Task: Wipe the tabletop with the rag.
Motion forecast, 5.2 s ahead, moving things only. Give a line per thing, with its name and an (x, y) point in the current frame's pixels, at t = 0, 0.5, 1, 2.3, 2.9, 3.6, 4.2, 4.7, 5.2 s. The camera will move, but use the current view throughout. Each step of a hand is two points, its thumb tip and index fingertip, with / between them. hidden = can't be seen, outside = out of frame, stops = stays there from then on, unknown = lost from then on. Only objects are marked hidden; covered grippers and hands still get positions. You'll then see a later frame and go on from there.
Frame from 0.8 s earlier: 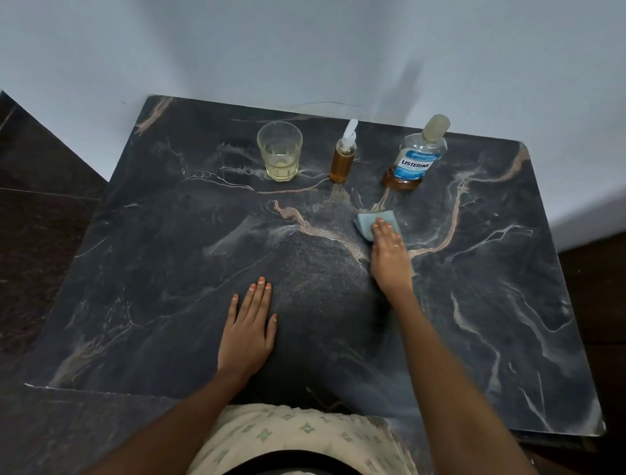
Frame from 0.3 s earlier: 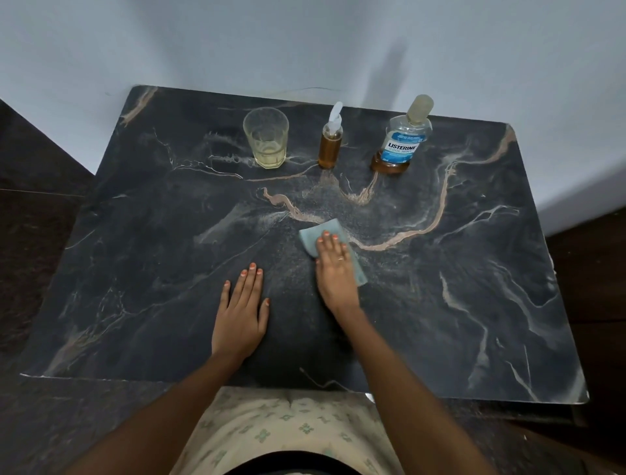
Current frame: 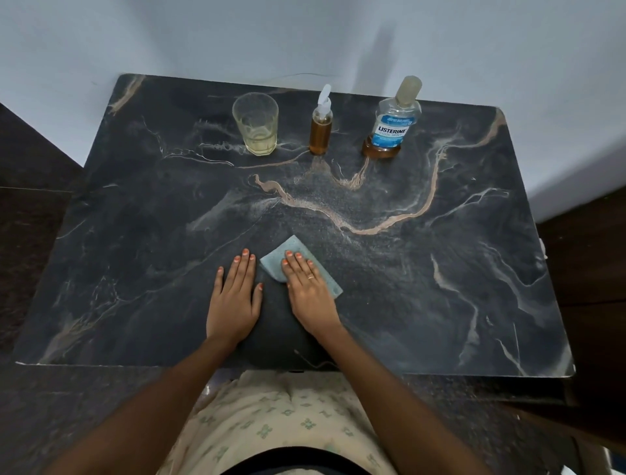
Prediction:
light blue folded rag: (301, 268) (384, 275) (326, 309) (422, 309) (378, 314) (341, 258) (430, 248) (324, 223) (372, 214)
right hand: (290, 288)/(287, 265) (371, 276)/(374, 254) (316, 334)/(311, 308) (408, 311)/(419, 288) (366, 328)/(367, 302) (330, 261)/(338, 238) (417, 242)/(430, 228) (313, 227)/(317, 206) (359, 211)/(368, 193)

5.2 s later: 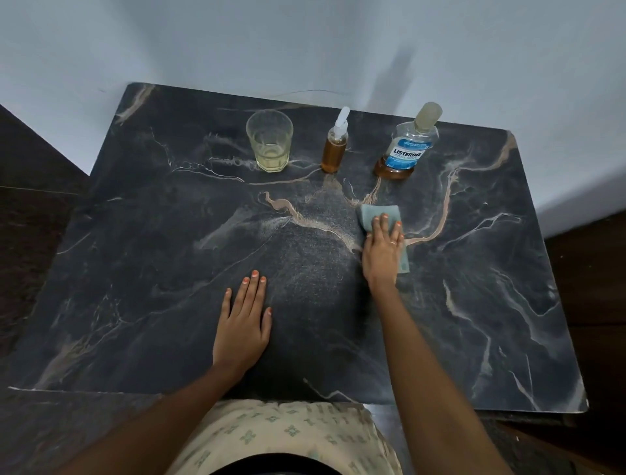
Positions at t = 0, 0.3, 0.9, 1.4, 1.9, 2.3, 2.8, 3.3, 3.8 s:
light blue folded rag: (384, 236) (303, 218) (317, 241) (307, 279) (305, 286) (305, 281) (231, 198) (220, 145) (220, 144)
left hand: (267, 308)/(259, 278) (266, 309)/(259, 280) (267, 307)/(260, 280) (268, 305)/(260, 279) (293, 292)/(272, 275) (291, 281)/(276, 255) (214, 193)/(207, 185) (204, 149)/(200, 135) (205, 160)/(199, 143)
right hand: (371, 233)/(380, 215) (290, 223)/(292, 200) (312, 254)/(302, 233) (294, 293)/(294, 266) (323, 276)/(325, 261) (316, 272)/(316, 262) (246, 204)/(246, 200) (232, 168)/(232, 156) (232, 175)/(236, 157)

